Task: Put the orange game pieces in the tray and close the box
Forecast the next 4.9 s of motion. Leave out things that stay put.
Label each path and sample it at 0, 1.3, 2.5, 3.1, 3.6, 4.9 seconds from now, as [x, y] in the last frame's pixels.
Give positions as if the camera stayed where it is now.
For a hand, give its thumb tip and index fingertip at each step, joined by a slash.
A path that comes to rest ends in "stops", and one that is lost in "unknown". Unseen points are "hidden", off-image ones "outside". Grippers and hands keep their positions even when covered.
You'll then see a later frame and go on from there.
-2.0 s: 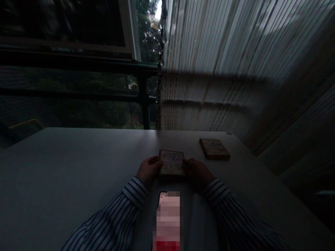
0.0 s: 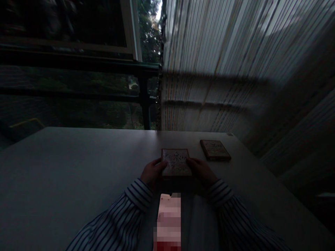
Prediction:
small square game box with printed lid: [176, 162] [174, 167] [180, 163] [182, 158] [192, 157] [229, 161]
left hand: [168, 162]/[168, 158] [163, 153]/[166, 156] [171, 165]/[172, 165] [174, 161]/[173, 161] [180, 158]/[181, 158] [218, 156]/[213, 158]

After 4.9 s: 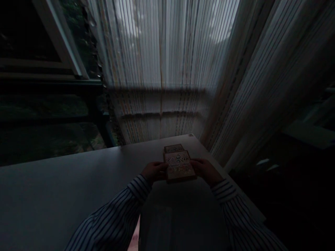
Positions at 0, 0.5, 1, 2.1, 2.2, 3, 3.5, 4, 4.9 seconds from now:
small square game box with printed lid: [180, 166] [185, 168] [186, 171] [186, 176] [186, 177] [187, 176] [186, 176] stops
left hand: [170, 164]/[168, 166] [175, 167]/[172, 169] [178, 173]/[171, 172] [179, 177]/[173, 177] [179, 178]/[173, 178] [182, 191]/[181, 179] [182, 192]/[180, 182] [183, 192]/[181, 181] [182, 193]/[181, 176]
right hand: [190, 162]/[187, 162] [194, 164]/[190, 164] [195, 166]/[191, 166] [195, 171]/[194, 170] [195, 171]/[194, 170] [195, 172]/[194, 171] [195, 172]/[194, 171] [196, 173]/[194, 168] [191, 179]/[187, 167]

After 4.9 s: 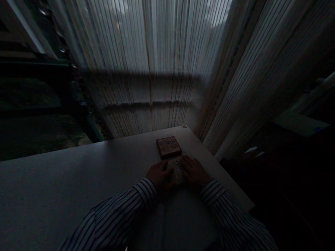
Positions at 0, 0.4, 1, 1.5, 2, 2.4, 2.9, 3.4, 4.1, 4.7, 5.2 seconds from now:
left hand: [174, 186]/[173, 168] [174, 186]/[173, 168] [172, 191]/[173, 173] [172, 189]/[173, 172] [172, 186]/[173, 170] [171, 187]/[173, 170] [165, 191]/[167, 169] [139, 212]/[141, 192] [124, 224]/[129, 197] [144, 190]/[145, 180] [160, 187]/[163, 169]
right hand: [183, 172]/[180, 160] [182, 171]/[179, 159] [188, 185]/[184, 172] [188, 183]/[184, 171] [187, 180]/[182, 169] [187, 181]/[183, 169] [182, 183]/[180, 167] [167, 194]/[163, 176] [163, 193]/[159, 176] [174, 181]/[171, 167] [182, 177]/[181, 164]

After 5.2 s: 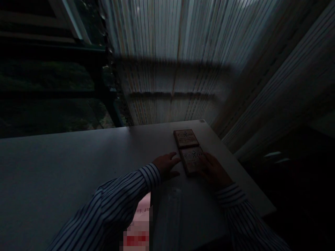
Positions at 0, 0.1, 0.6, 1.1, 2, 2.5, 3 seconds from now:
left hand: [178, 176]/[181, 160] [180, 177]/[185, 161] [188, 180]/[190, 163] [189, 177]/[190, 164] [195, 175]/[192, 156] [192, 173]/[192, 156] [191, 170]/[191, 158]
right hand: [199, 170]/[199, 157] [201, 172]/[200, 158] [202, 172]/[201, 160] [202, 172]/[201, 160] [199, 165]/[198, 152] stops

